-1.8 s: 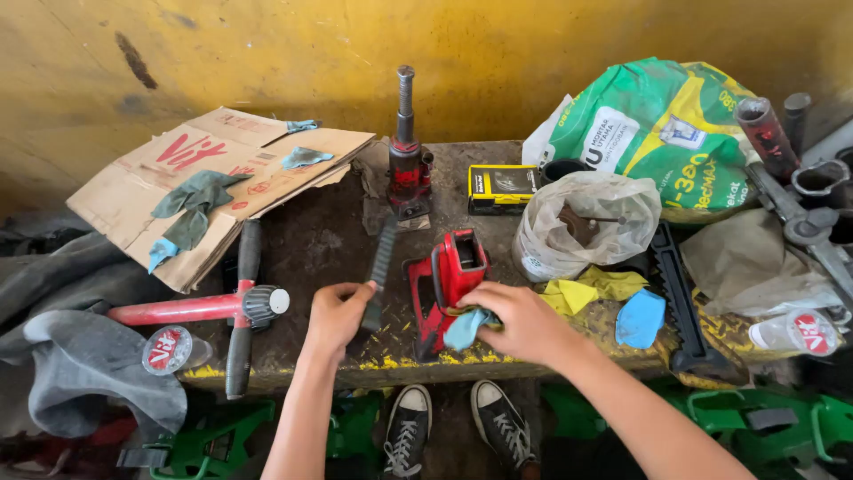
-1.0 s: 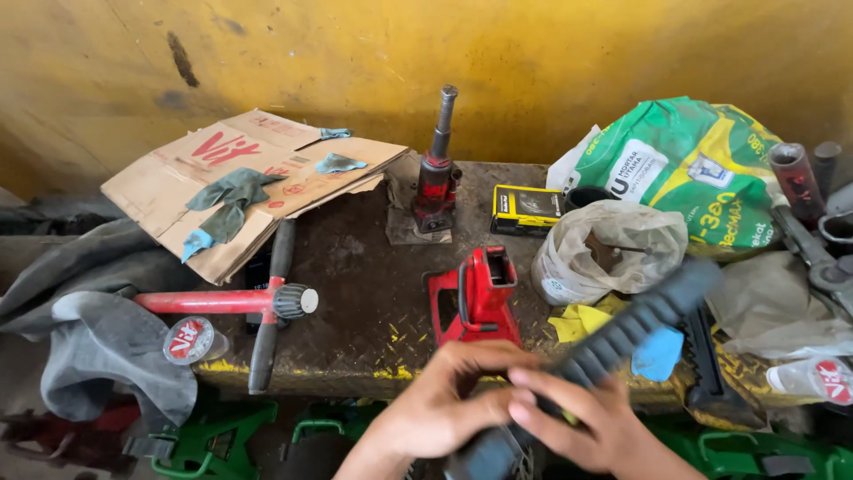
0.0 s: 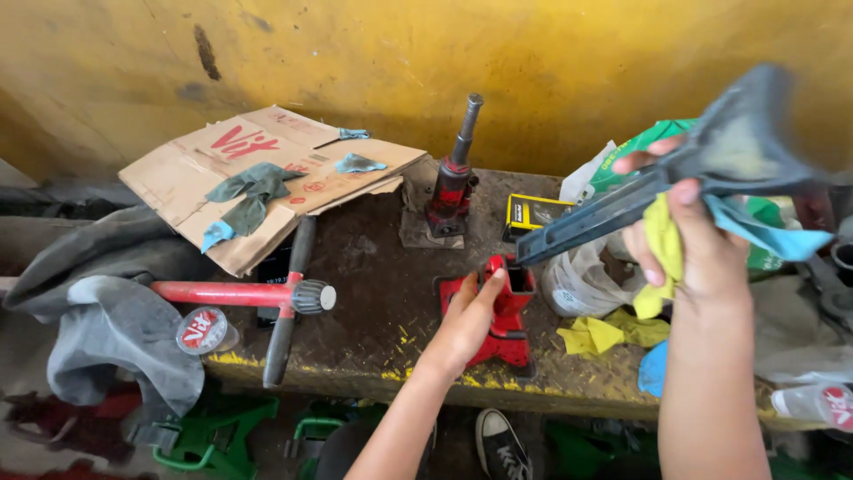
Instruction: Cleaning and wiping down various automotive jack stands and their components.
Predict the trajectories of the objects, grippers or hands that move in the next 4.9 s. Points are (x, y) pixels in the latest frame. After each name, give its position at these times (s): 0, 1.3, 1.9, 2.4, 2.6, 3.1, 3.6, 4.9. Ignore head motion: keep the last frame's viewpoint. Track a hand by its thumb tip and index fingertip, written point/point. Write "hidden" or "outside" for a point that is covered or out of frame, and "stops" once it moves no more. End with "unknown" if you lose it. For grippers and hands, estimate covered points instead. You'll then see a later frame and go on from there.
red jack stand base: (497, 315) (491, 320) (480, 318) (484, 322) (486, 322) (485, 321) (483, 319) (414, 339)
gray toothed ratchet bar: (660, 187) (531, 268) (521, 267) (514, 263) (514, 263) (514, 263) (514, 263) (499, 310)
yellow and blue rag bunch: (680, 240) (549, 322) (525, 318) (527, 318) (551, 325) (534, 311) (711, 310) (496, 367)
left hand: (500, 274)/(484, 271) (486, 272)/(497, 286) (478, 266)/(488, 286) (478, 268)/(480, 290) (481, 272)/(481, 292) (486, 271)/(488, 288) (484, 270)/(481, 294) (419, 310)/(417, 318)
right hand: (695, 187)/(663, 155) (513, 298)/(517, 260) (495, 300)/(504, 256) (494, 306)/(514, 251) (510, 315)/(524, 252) (506, 328)/(528, 295) (723, 264)/(697, 300) (472, 316)/(459, 330)

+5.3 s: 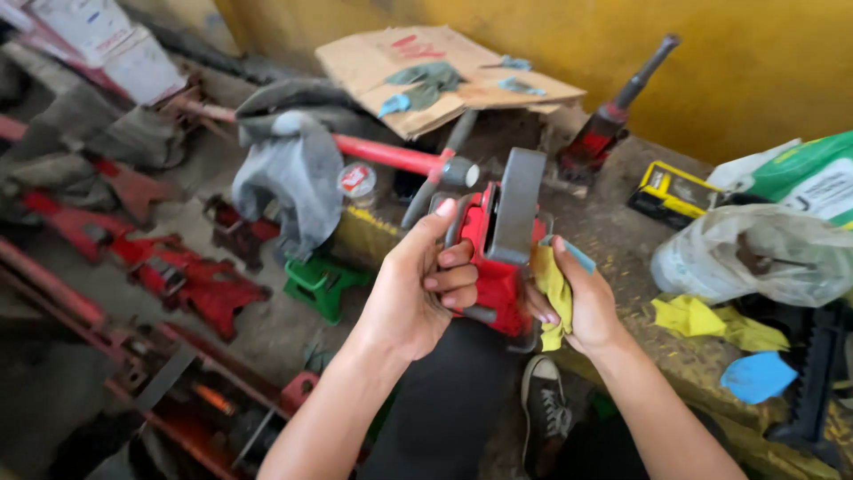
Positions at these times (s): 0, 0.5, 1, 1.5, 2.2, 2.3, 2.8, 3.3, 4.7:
red jack stand base: (490, 264) (381, 271) (177, 307) (203, 309) (250, 316) (256, 317) (263, 317) (268, 320) (269, 329)
gray toothed ratchet bar: (516, 207) (349, 405) (248, 411) (261, 358) (278, 361) (282, 365) (276, 361) (271, 343) (237, 333)
yellow and blue rag bunch: (554, 287) (481, 357) (245, 315) (249, 301) (271, 318) (271, 321) (275, 323) (294, 318) (297, 326)
left hand: (442, 207)/(441, 239) (271, 352)/(303, 344) (212, 381)/(217, 353) (225, 348)/(236, 338) (248, 354)/(261, 342) (252, 356)/(265, 342) (251, 356)/(265, 342) (256, 345)/(271, 337) (231, 340)/(245, 342)
right hand: (564, 243)/(541, 272) (486, 300)/(447, 304) (222, 291)/(228, 315) (238, 290)/(245, 307) (264, 310)/(270, 324) (265, 314)/(272, 327) (271, 312)/(273, 326) (295, 304)/(297, 318) (280, 317)/(292, 320)

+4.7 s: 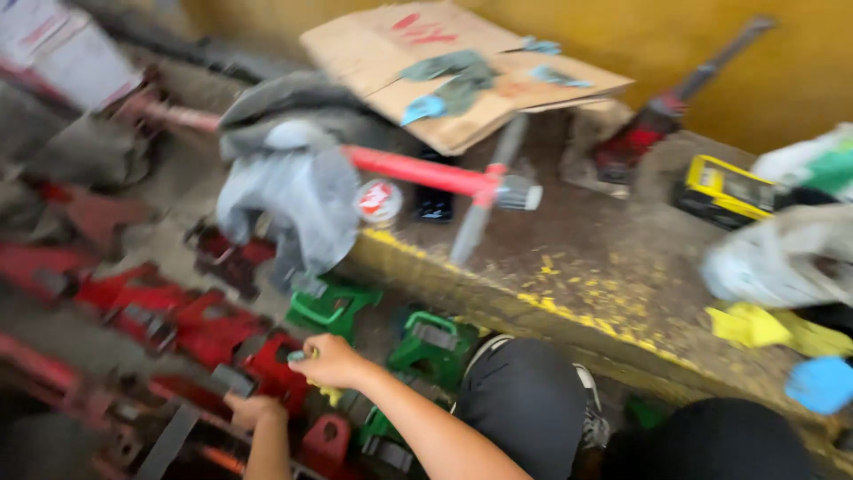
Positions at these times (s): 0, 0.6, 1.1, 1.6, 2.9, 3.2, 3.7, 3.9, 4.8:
gray toothed ratchet bar: (235, 380) (215, 373) (215, 373) (215, 373) (215, 373) (215, 373) hidden hidden hidden
yellow and blue rag bunch: (315, 369) (409, 348) (417, 354) (413, 332) (374, 340) (373, 336) (415, 349) (471, 389) (780, 253)
green jack stand base: (331, 308) (331, 308) (331, 308) (321, 294) (325, 320) (318, 349) (341, 374) (361, 440) (691, 214)
black toothed ratchet bar: (309, 285) (309, 285) (309, 285) (288, 278) (283, 278) (282, 280) (385, 310) (459, 343) (712, 305)
left hand: (228, 388)/(243, 387) (302, 390)/(307, 391) (298, 317)/(273, 319) (321, 287)/(312, 300) (266, 293)/(282, 284) (245, 308)/(257, 312) (266, 354)/(297, 365) (362, 357)/(390, 389) (722, 250)/(702, 268)
right hand: (292, 361)/(307, 362) (418, 358)/(411, 348) (424, 366)/(423, 345) (418, 341)/(419, 318) (377, 347)/(378, 325) (376, 341)/(379, 327) (395, 304)/(386, 332) (431, 349)/(405, 350) (751, 234)/(718, 241)

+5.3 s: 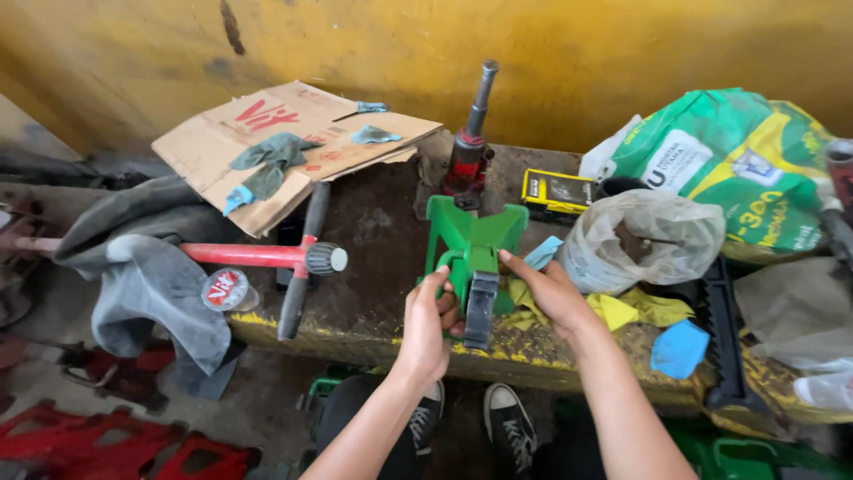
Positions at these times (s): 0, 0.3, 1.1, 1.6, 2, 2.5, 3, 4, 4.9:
yellow and blue rag bunch: (532, 273) (541, 270) (542, 261) (488, 283) (512, 305) (522, 315) (512, 304) (517, 316) (491, 300)
green jack stand base: (473, 247) (478, 243) (483, 247) (485, 251) (500, 241) (501, 253) (501, 282) (511, 280) (528, 273)
black toothed ratchet bar: (480, 309) (484, 298) (483, 185) (484, 208) (499, 270) (512, 268) (500, 225) (522, 221) (591, 151)
left hand: (440, 267)/(443, 289) (453, 263)/(448, 281) (462, 198)/(473, 205) (466, 209)/(468, 226) (486, 244)/(495, 251) (499, 250)/(502, 262) (489, 234)/(486, 253) (558, 237)/(526, 209) (650, 109)/(614, 76)
right hand: (506, 255)/(498, 258) (518, 253)/(511, 258) (522, 266)/(529, 255) (497, 238)/(482, 246) (517, 250)/(491, 262) (525, 261)/(505, 272) (516, 258)/(507, 269) (501, 325)/(497, 301) (474, 299)/(476, 282)

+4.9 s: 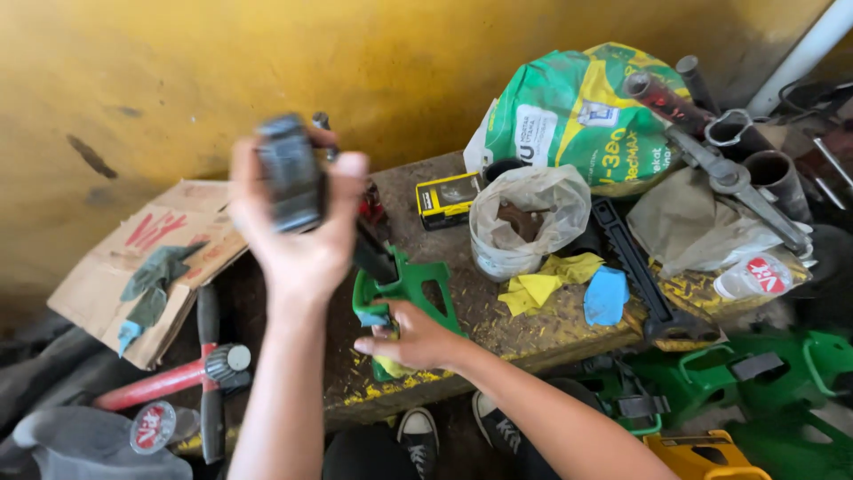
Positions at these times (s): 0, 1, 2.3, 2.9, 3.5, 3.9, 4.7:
yellow and blue rag bunch: (382, 340) (372, 363) (391, 358) (406, 382) (380, 413) (415, 431) (383, 366)
green jack stand base: (404, 304) (351, 310) stops
black toothed ratchet bar: (324, 213) (292, 393) (276, 391) (281, 400) (290, 400) (305, 404) (267, 404)
left hand: (358, 160)/(313, 143) (170, 385)/(209, 342) (152, 413)/(187, 363) (147, 409)/(186, 354) (160, 399)/(201, 355) (171, 386)/(218, 345) (146, 425)/(189, 371)
right hand: (359, 348)/(367, 326) (370, 385)/(374, 379) (382, 383)/(380, 335) (397, 403)/(397, 394) (367, 424)/(386, 419) (404, 434)/(429, 429) (371, 366)/(378, 357)

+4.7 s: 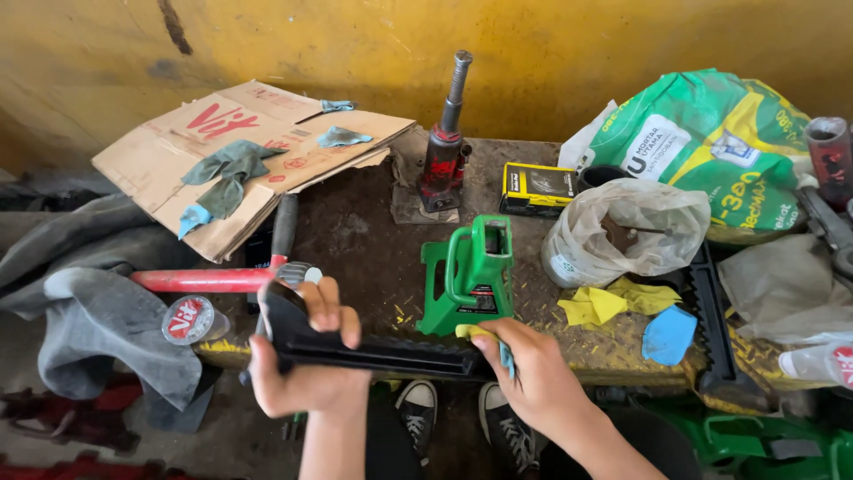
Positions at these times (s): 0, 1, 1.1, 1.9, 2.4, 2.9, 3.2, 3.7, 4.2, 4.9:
yellow and blue rag bunch: (486, 343) (464, 352) (456, 356) (490, 353) (462, 346) (464, 342) (466, 340) (507, 318) (525, 307) (544, 307)
black toothed ratchet bar: (373, 351) (387, 362) (386, 361) (412, 369) (415, 358) (411, 358) (433, 366) (472, 368) (486, 368) (499, 373)
left hand: (249, 339)/(295, 292) (348, 361)/(361, 294) (345, 357)/(360, 289) (378, 373)/(395, 302) (410, 363)/(387, 300) (425, 365)/(388, 307) (455, 377)/(417, 316) (491, 377)/(445, 315) (507, 377)/(470, 308) (534, 383)/(503, 308)
right hand: (477, 339)/(477, 331) (476, 365)/(446, 336) (466, 379)/(447, 342) (504, 319)/(508, 345) (444, 374)/(473, 352) (452, 340)/(449, 335) (491, 318)/(456, 315) (570, 327)/(494, 291) (574, 312)/(522, 305) (496, 326)/(494, 338)

